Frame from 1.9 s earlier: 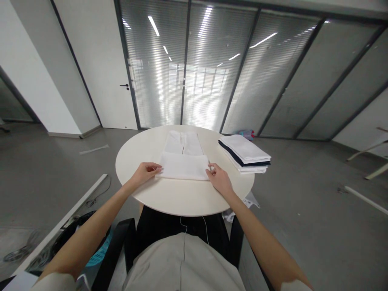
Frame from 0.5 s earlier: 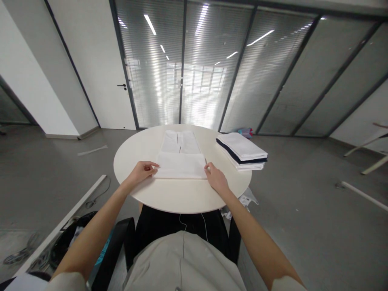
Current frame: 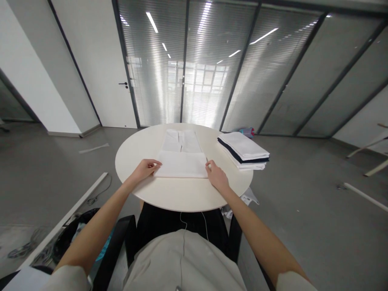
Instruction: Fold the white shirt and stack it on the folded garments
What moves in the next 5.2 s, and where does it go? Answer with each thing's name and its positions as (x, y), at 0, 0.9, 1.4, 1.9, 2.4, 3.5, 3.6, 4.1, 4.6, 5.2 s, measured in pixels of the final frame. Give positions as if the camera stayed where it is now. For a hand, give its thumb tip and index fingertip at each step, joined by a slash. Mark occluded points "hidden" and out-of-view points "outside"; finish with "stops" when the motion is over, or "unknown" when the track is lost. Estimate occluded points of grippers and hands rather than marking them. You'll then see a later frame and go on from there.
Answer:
left hand: (160, 167)/(161, 166) (163, 155)/(161, 150) (162, 155)/(161, 149) (162, 153)/(162, 153) (160, 152)/(161, 152) (161, 152)/(157, 147) (161, 152)/(157, 148) (161, 153)/(159, 150) (161, 153)/(160, 150) (155, 161)/(153, 162)
right hand: (207, 167)/(207, 166) (204, 155)/(204, 158) (204, 156)/(203, 159) (203, 154)/(204, 158) (203, 154)/(204, 159) (204, 154)/(205, 158) (204, 154)/(204, 157) (204, 155)/(204, 157) (204, 154)/(205, 157) (206, 162)/(211, 170)

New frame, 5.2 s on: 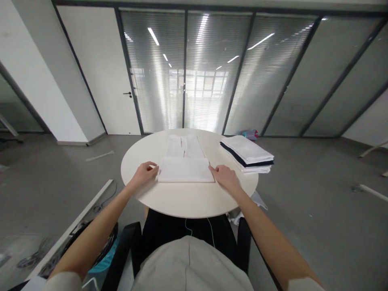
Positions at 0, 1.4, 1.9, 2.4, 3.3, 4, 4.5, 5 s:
left hand: (159, 167)/(157, 167) (161, 181)/(161, 180) (166, 182)/(165, 177) (164, 181)/(164, 180) (176, 181)/(176, 176) (178, 178)/(180, 180) (179, 181)/(179, 181) (163, 180)/(164, 180)
right hand: (209, 166)/(215, 175) (213, 182)/(211, 170) (209, 183)/(206, 176) (210, 181)/(207, 179) (193, 181)/(191, 182) (185, 178)/(187, 179) (186, 180)/(188, 181) (205, 181)/(205, 183)

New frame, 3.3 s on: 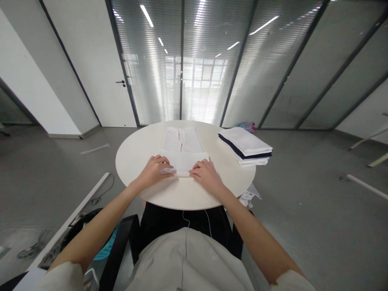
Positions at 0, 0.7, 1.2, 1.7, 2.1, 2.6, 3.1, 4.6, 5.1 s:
left hand: (173, 175)/(173, 170) (175, 172)/(177, 174) (176, 175)/(176, 176) (160, 174)/(161, 175) (158, 175)/(159, 175) (157, 176)/(158, 170) (156, 177)/(156, 174) (160, 175)/(157, 176) (159, 175)/(157, 176)
right hand: (190, 175)/(189, 176) (182, 172)/(184, 173) (183, 174)/(186, 175) (203, 175)/(203, 177) (207, 175)/(208, 177) (212, 177)/(210, 169) (211, 177)/(209, 172) (209, 174)/(208, 174) (209, 173)/(208, 174)

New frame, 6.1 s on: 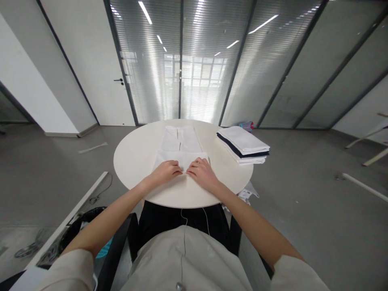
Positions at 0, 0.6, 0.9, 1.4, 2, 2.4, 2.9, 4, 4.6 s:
left hand: (181, 172)/(180, 174) (182, 173)/(181, 174) (169, 174)/(168, 175) (158, 175)/(158, 173) (155, 172)/(154, 175) (154, 176)/(153, 165) (154, 175)/(154, 171) stops
right hand: (187, 173)/(187, 174) (184, 171)/(184, 175) (191, 174)/(190, 175) (202, 174)/(201, 175) (207, 173)/(207, 176) (212, 178)/(210, 169) (208, 176)/(207, 166) (207, 175)/(205, 174) (206, 176)/(205, 171)

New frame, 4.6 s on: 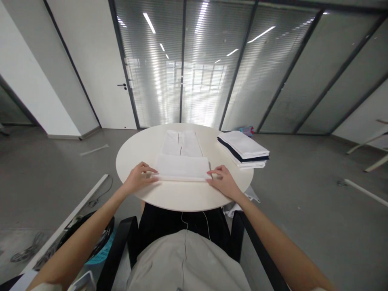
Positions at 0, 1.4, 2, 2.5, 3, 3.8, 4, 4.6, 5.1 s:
white shirt: (182, 157) (182, 156) (182, 156) (182, 157) (182, 157) (181, 170) (182, 170) (182, 159) (182, 163)
left hand: (159, 178)/(157, 173) (161, 178)/(163, 179) (155, 180)/(155, 173) (156, 179)/(156, 175) (158, 141)/(155, 141) (173, 128)/(169, 128) unknown
right hand: (207, 179)/(206, 174) (208, 177)/(207, 178) (212, 182)/(210, 174) (212, 181)/(210, 173) (209, 143)/(206, 141) (192, 131)/(194, 130) (193, 130)/(195, 130) (199, 131)/(196, 130) (201, 153)/(197, 152)

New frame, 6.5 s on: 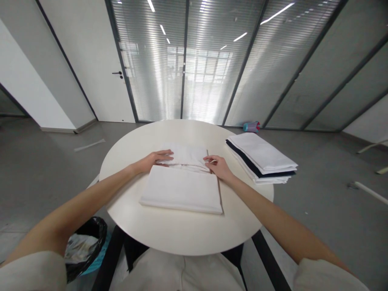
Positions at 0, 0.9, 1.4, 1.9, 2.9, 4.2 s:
white shirt: (184, 176) (183, 176) (183, 176) (182, 177) (181, 176) (181, 185)
left hand: (166, 168)/(174, 159) (166, 171)/(174, 161) (168, 171)/(175, 161) (168, 170)/(173, 166) (153, 161)/(158, 162) (161, 178)/(167, 167)
right hand: (205, 164)/(204, 161) (207, 165)/(204, 159) (203, 163)/(204, 156) (202, 167)/(201, 166) (209, 170)/(207, 163) (207, 189)/(201, 180)

